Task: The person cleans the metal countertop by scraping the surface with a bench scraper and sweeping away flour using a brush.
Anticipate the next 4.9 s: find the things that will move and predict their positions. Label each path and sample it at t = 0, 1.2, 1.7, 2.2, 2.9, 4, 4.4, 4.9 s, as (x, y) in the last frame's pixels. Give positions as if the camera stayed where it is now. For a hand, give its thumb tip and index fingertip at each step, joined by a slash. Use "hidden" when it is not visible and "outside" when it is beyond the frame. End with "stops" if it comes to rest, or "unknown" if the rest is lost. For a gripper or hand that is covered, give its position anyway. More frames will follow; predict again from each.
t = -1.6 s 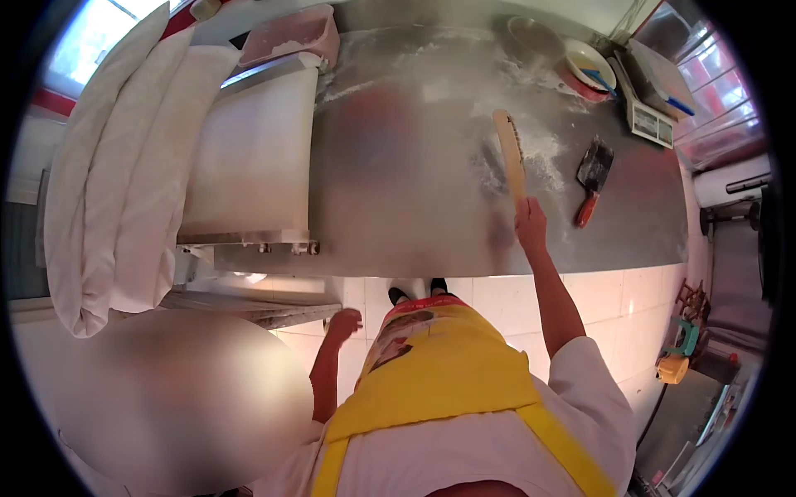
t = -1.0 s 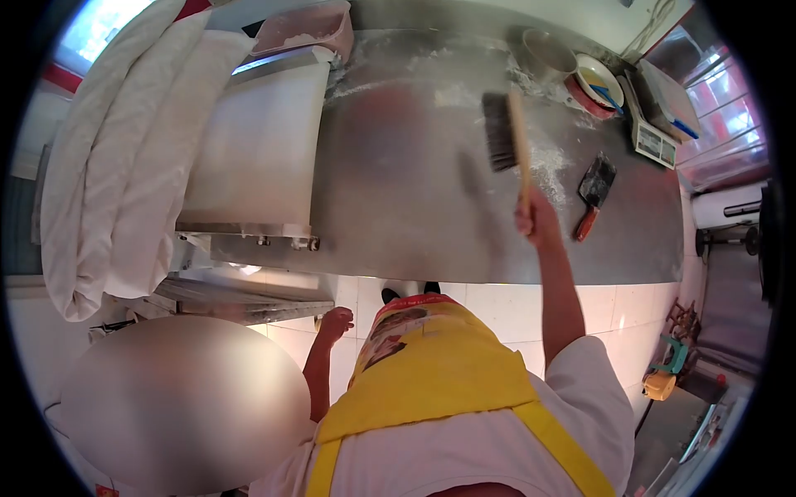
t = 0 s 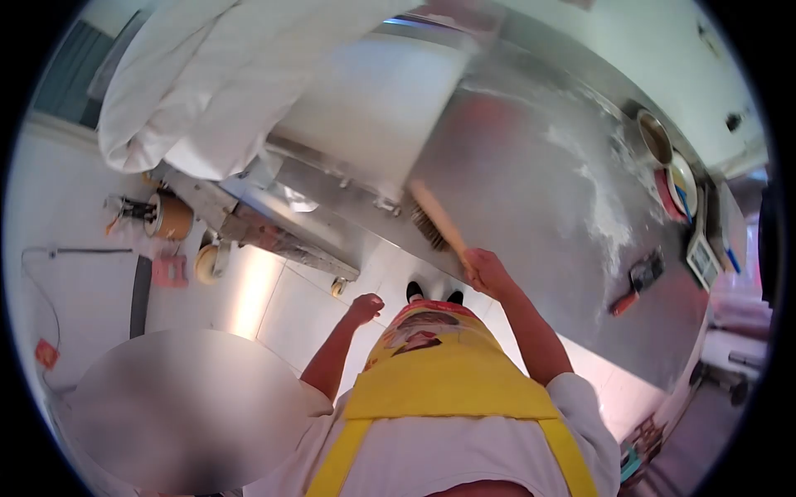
wooden-handled brush: (439, 226) (435, 226) (430, 189) (469, 106) (530, 139) stops
pink plastic flour tub: (458, 17) (458, 17) (458, 17) (458, 17) (458, 17) (681, 272) (678, 334) (681, 336)
left hand: (384, 304)/(381, 305) (362, 277)/(362, 276) (413, 164)/(404, 139) (412, 163)/(407, 140) (411, 153)/(402, 133) (409, 157)/(407, 150) stops
right hand: (478, 251)/(481, 260) (457, 266)/(463, 265) (455, 204)/(456, 205) (465, 130)/(467, 128) (503, 38)/(514, 44) (674, 320)/(671, 318) (669, 349)/(661, 348) (524, 162)/(536, 162)

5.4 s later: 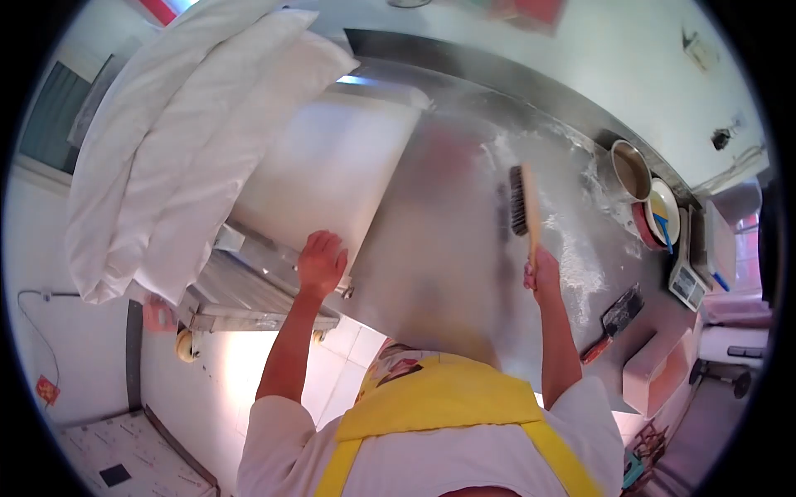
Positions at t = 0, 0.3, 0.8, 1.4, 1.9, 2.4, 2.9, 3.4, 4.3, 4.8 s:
wooden-handled brush: (527, 215) (509, 202) (424, 168) (484, 193) (535, 176) (447, 72) (384, 77) (422, 67) (415, 107) (544, 179)
left hand: (342, 251)/(338, 241) (342, 250)/(339, 240) (341, 248)/(338, 237) (345, 250)/(342, 240) (352, 207)/(343, 187) (367, 151)/(351, 129) stops
right hand: (538, 243)/(531, 255) (513, 254)/(511, 260) (427, 189)/(429, 190) (486, 228)/(487, 234) (535, 218)/(527, 225) (470, 97)/(468, 108) (403, 97)/(400, 104) (451, 74)/(456, 84) (430, 93)/(438, 97) (578, 193)/(584, 203)

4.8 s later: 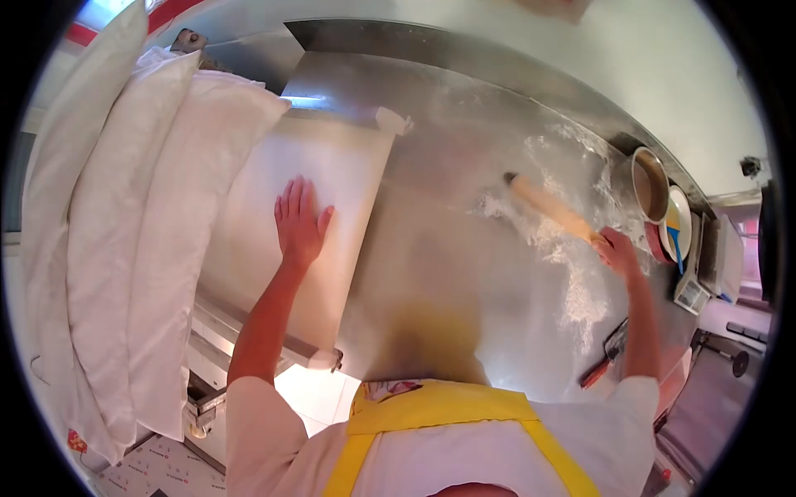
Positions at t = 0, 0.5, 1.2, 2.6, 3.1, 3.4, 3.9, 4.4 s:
wooden-handled brush: (553, 211) (425, 245) (465, 270) (427, 214) (442, 84) (360, 65) (547, 139) (346, 85)
right hand: (595, 240)/(601, 250) (436, 298)/(436, 302) (483, 325)/(486, 327) (443, 257)/(451, 259) (465, 134)/(470, 145) (388, 70)/(395, 84) (560, 170)/(554, 182) (382, 86)/(387, 97)

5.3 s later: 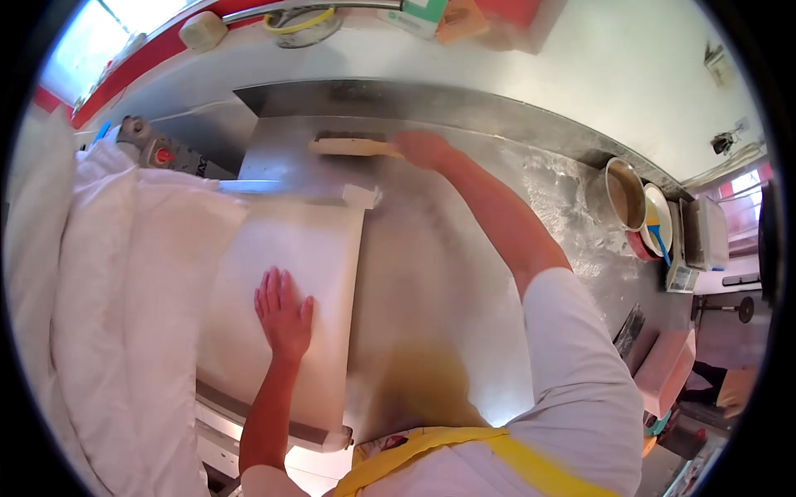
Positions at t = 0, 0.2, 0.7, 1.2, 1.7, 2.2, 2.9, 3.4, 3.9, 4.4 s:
wooden-handled brush: (354, 147) (429, 137) (553, 190) (511, 207) (488, 205) (425, 223) (559, 297) (565, 330) (557, 359) (529, 297)
left hand: (309, 300)/(285, 274) (312, 298)/(287, 273) (311, 300)/(288, 276) (310, 299)/(289, 275) (311, 301)/(289, 276) (309, 301)/(288, 278) (309, 301)/(287, 280) (309, 301)/(289, 282) (313, 301)/(293, 280) (399, 464)/(388, 447)
right hand: (396, 146)/(401, 146) (468, 144)/(475, 146) (585, 218)/(585, 225) (561, 231)/(566, 236) (536, 223)/(542, 227) (445, 276)/(448, 286) (554, 348)/(550, 358) (551, 386)/(546, 394) (556, 419)/(553, 424) (536, 352)/(538, 364)

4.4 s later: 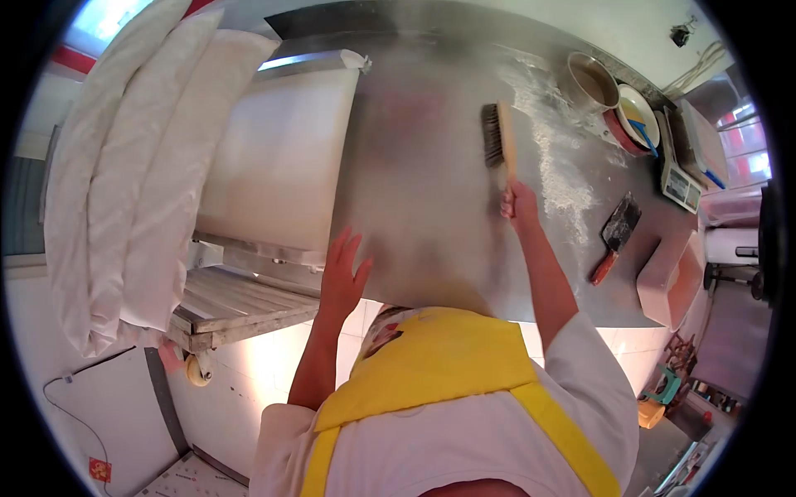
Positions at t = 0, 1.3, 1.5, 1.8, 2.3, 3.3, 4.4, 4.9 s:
wooden-handled brush: (502, 144) (474, 269) stops
red-handled cleaver-style scraper: (617, 234) (612, 213) (517, 206) (486, 195) (495, 198) (436, 201) (418, 104) (447, 92)
left hand: (369, 259)/(358, 234) (478, 248)/(488, 214) (491, 232)/(504, 197) (459, 197)/(458, 191) (465, 190)/(464, 181) (406, 205)/(403, 197) (389, 110)/(386, 105) (420, 90)/(418, 89)
right hand: (511, 182)/(513, 192) (602, 245)/(607, 244) (547, 238)/(545, 219) (520, 217)/(510, 189) (531, 221)/(520, 194) (471, 205)/(461, 187) (449, 106)/(441, 92) (477, 98)/(471, 84)

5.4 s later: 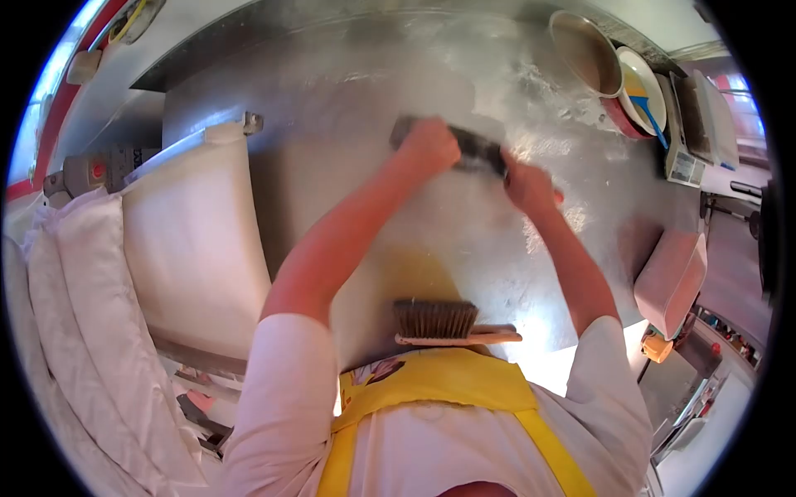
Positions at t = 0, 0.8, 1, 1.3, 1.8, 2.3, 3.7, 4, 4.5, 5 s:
wooden-handled brush: (448, 332) (448, 332) (448, 332) (448, 332) (448, 332) (448, 332) (357, 393) (255, 405) (253, 369) (375, 372)
red-handled cleaver-style scraper: (470, 152) (371, 269) (351, 265) (331, 285) (381, 283) (376, 312) (334, 436) (329, 434) (327, 431) (317, 411)
left hand: (438, 166)/(434, 158) (344, 287)/(336, 270) (328, 281)/(317, 270) (320, 311)/(306, 299) (354, 316)/(345, 305) (404, 371)/(390, 358) (352, 468)/(344, 462) (356, 462)/(351, 460) (353, 459)/(349, 458) (336, 439)/(332, 438)
right hand: (513, 178)/(506, 148) (419, 259)/(397, 236) (394, 249)/(371, 230) (367, 268)/(344, 253) (438, 265)/(423, 250) (420, 372)/(422, 351) (390, 432)/(392, 428) (277, 432)/(282, 431) (266, 389)/(273, 393) (403, 401)/(407, 406)

